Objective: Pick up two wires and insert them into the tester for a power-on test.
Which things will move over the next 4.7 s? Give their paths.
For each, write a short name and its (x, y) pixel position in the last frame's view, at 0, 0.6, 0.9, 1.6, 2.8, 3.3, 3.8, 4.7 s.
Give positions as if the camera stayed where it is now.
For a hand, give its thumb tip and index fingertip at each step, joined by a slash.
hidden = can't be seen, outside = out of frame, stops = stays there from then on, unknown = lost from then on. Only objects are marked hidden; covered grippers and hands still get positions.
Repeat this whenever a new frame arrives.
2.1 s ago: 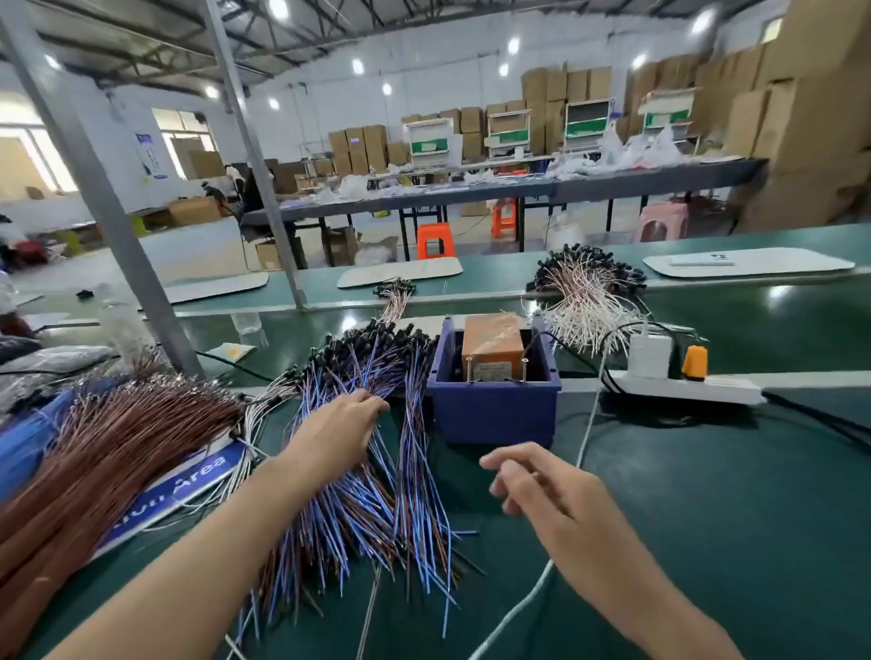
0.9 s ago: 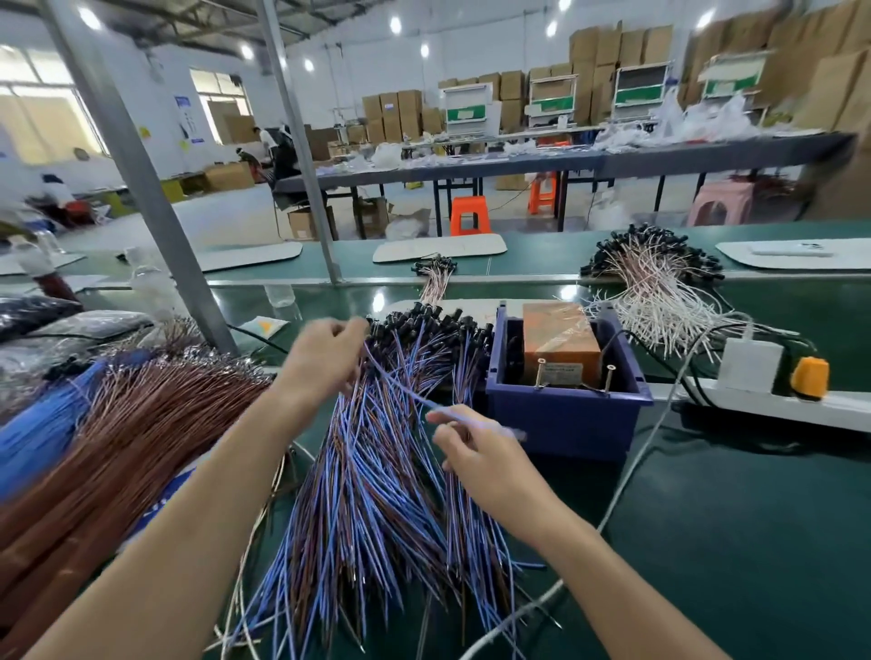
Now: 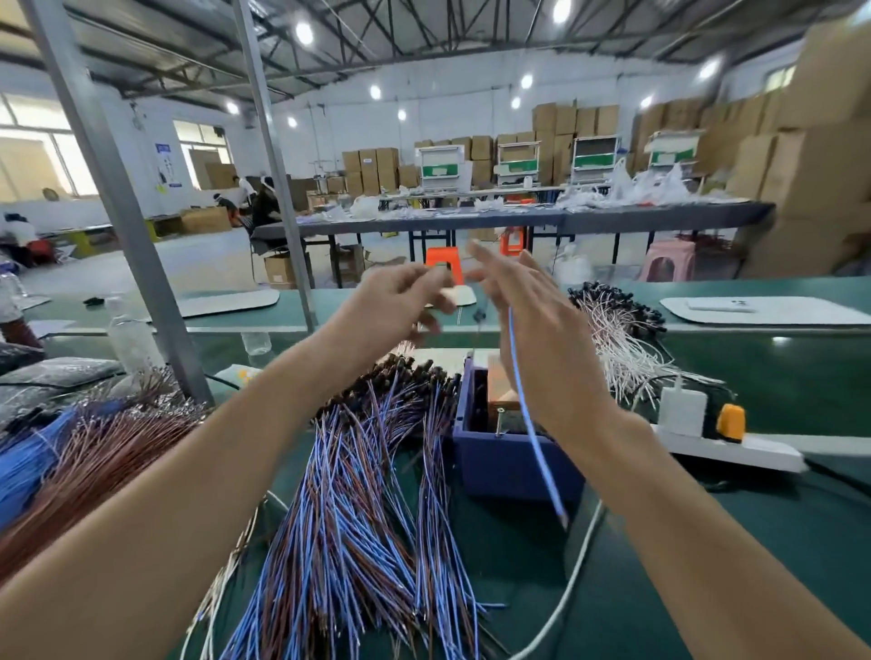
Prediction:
blue and brown wire pair with black indicator lamp: (519, 381) (577, 462) (531, 540) (572, 608) (670, 581) outside outside outside
left hand: (442, 281)/(453, 294) (437, 445)/(453, 430) (499, 414)/(528, 411) (508, 410)/(534, 419) (517, 406)/(543, 405) (471, 467)/(486, 466) (480, 463)/(496, 461) (490, 463)/(505, 465)
right hand: (501, 302)/(484, 239) (643, 308)/(618, 297) (598, 395)/(570, 369) (503, 455)/(507, 492) (624, 373)/(602, 369) (577, 479)/(569, 478) (584, 475)/(572, 470) (577, 469)/(562, 460)

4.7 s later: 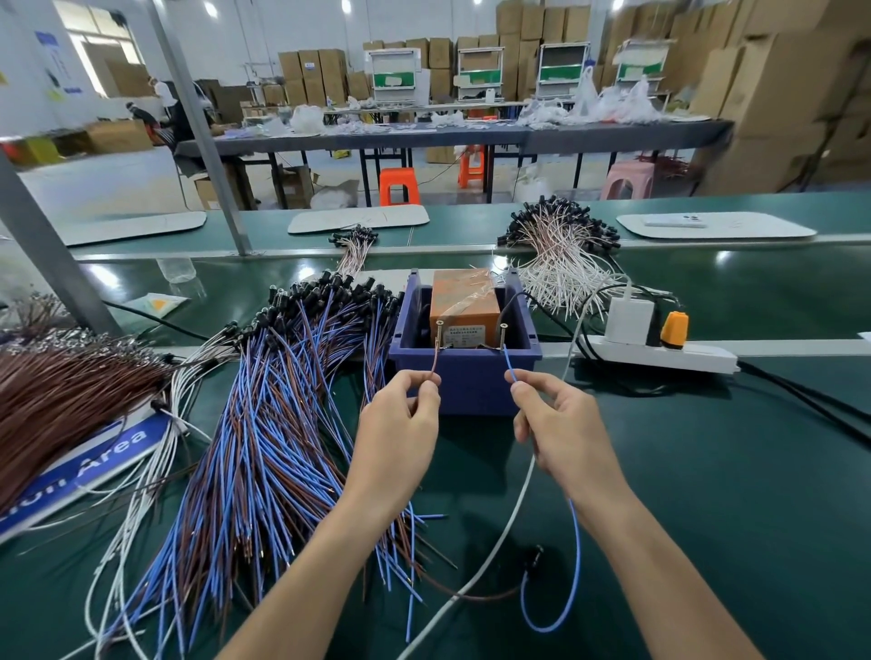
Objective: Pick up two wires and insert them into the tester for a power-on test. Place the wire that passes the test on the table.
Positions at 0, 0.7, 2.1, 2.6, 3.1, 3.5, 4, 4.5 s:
blue and brown wire pair with black indicator lamp: (577, 572) (577, 572) outside outside outside outside outside outside
left hand: (428, 378)/(444, 379) (428, 382)/(445, 380) outside outside (819, 347)/(835, 342) (778, 374)/(829, 350) (526, 295)/(547, 268) (353, 390)/(350, 404)
right hand: (520, 379)/(505, 371) (522, 378)/(508, 367) outside outside outside outside (575, 310)/(560, 295) (382, 435)/(385, 429)

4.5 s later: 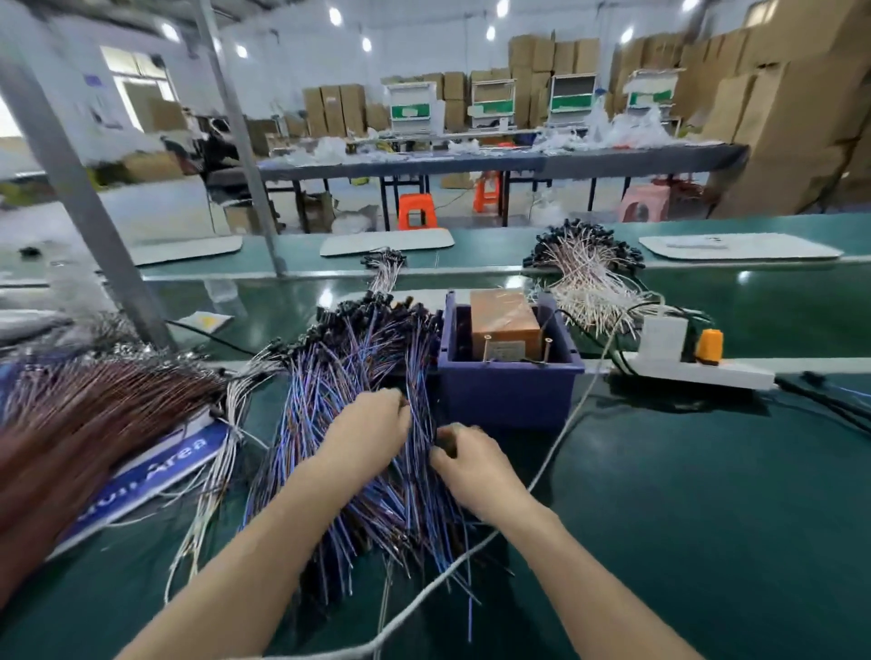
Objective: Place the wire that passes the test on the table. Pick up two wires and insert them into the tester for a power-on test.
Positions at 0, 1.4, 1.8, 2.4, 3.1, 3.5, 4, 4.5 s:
blue and brown wire pair with black indicator lamp: hidden hidden (559, 359) (623, 526) (532, 496) (527, 550) (537, 545) (543, 547)
right hand: (431, 445)/(432, 440) (445, 314)/(447, 294) (576, 254)/(515, 278) (564, 385)/(546, 412) (575, 310)/(564, 301) (585, 352)/(575, 349) (562, 352)/(553, 338) (553, 360)/(547, 356)

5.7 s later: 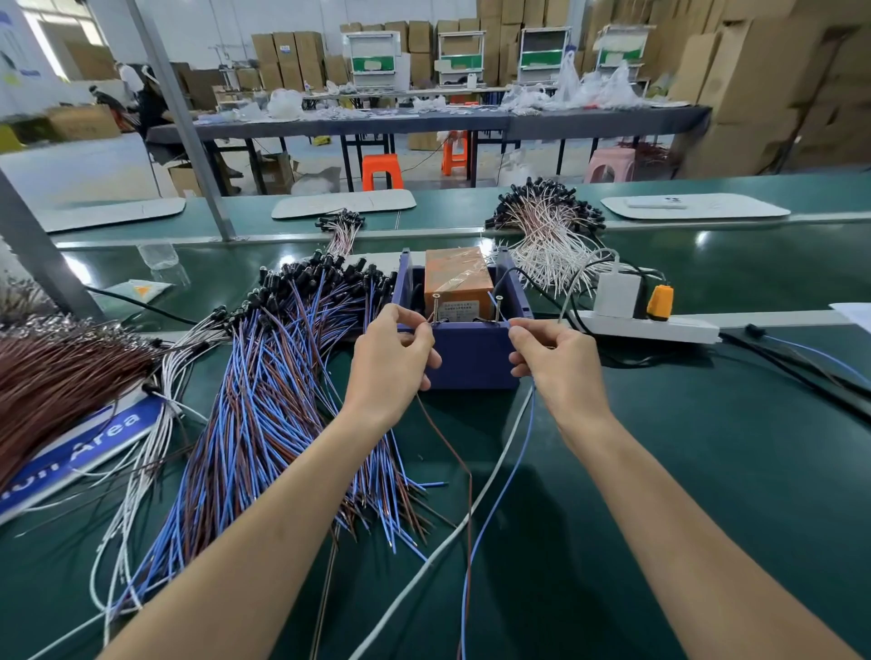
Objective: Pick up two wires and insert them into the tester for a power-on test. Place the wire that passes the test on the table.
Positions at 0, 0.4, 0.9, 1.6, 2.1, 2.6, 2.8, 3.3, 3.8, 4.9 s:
blue and brown wire pair with black indicator lamp: (486, 514) (485, 513) (485, 515) (485, 516) (485, 514) (511, 429) (581, 350) (689, 273) outside (816, 354)
left hand: (422, 322)/(425, 327) (423, 322)/(427, 325) (426, 322)/(429, 325) (430, 322)/(432, 325) (429, 322)/(431, 326) (537, 183)/(533, 192) (613, 108)/(605, 111) (634, 266)/(646, 295) (827, 305)/(825, 314) (455, 198)/(473, 197)
right hand: (519, 326)/(510, 322) (514, 327)/(504, 322) (512, 324)/(503, 319) (512, 323)/(502, 319) (513, 324)/(501, 319) (554, 241)/(549, 231) (604, 179)/(601, 167) (801, 203)/(797, 192) outside (521, 302)/(500, 290)

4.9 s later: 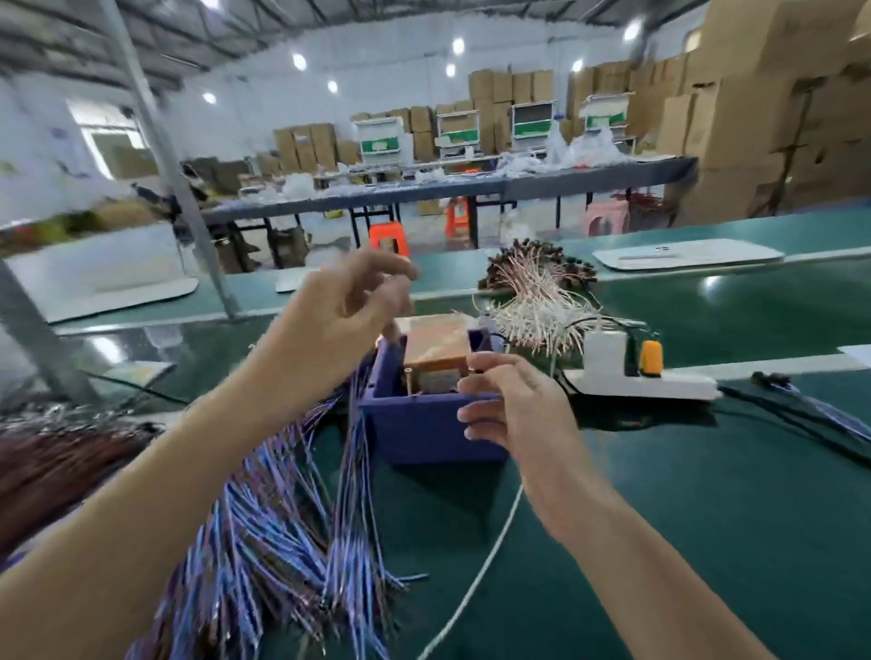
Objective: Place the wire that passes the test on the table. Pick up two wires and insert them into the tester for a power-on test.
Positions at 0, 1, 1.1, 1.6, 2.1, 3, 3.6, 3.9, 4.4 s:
blue and brown wire pair with black indicator lamp: hidden hidden hidden (311, 374) (415, 388) (479, 507) (468, 521) (457, 571) (444, 587)
left hand: (402, 282)/(420, 280) (345, 370)/(346, 381) (346, 369)/(349, 383) (270, 268)/(277, 281) (426, 477)/(427, 469) (430, 383)/(450, 385) (408, 377)/(406, 362) (361, 396)/(371, 393) (372, 397)/(378, 392)
right hand: (488, 374)/(463, 364) (378, 479)/(374, 477) (380, 477)/(374, 477) (363, 453)/(352, 466) (415, 258)/(367, 283) (468, 391)/(448, 404) (467, 347)/(452, 356) (503, 370)/(500, 364) (497, 396)/(489, 402)

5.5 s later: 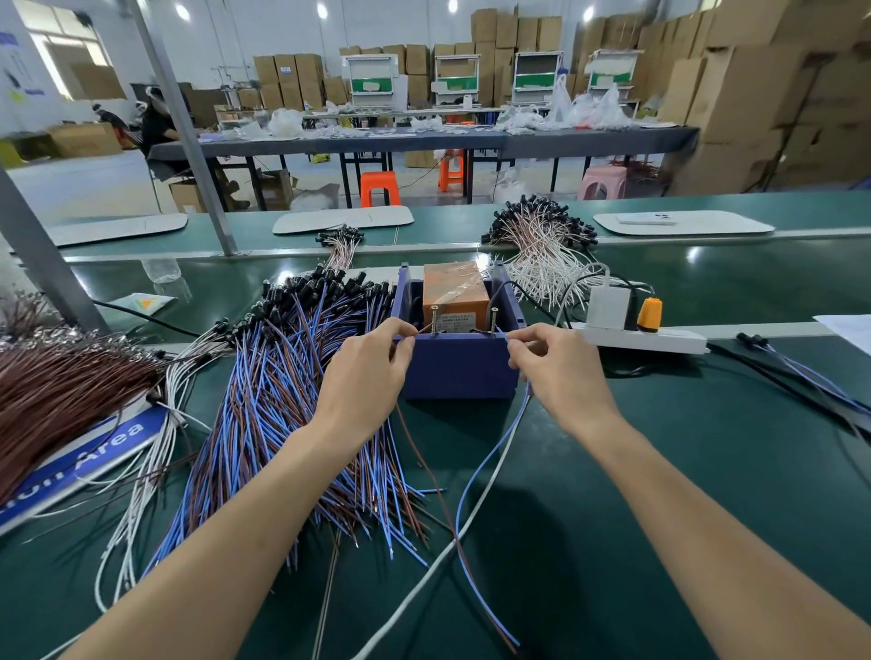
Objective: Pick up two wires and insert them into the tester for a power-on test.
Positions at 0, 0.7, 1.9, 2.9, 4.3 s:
blue and brown wire pair with black indicator lamp: (463, 501) (463, 504) (467, 501) (512, 459) hidden
left hand: (408, 332)/(413, 332) (407, 336)/(413, 336) (411, 333)/(415, 334) (484, 229)/(486, 239) (426, 88)/(436, 109)
right hand: (514, 338)/(505, 343) (519, 340)/(512, 343) (516, 336)/(507, 339) (489, 222)/(482, 210) (436, 84)/(433, 103)

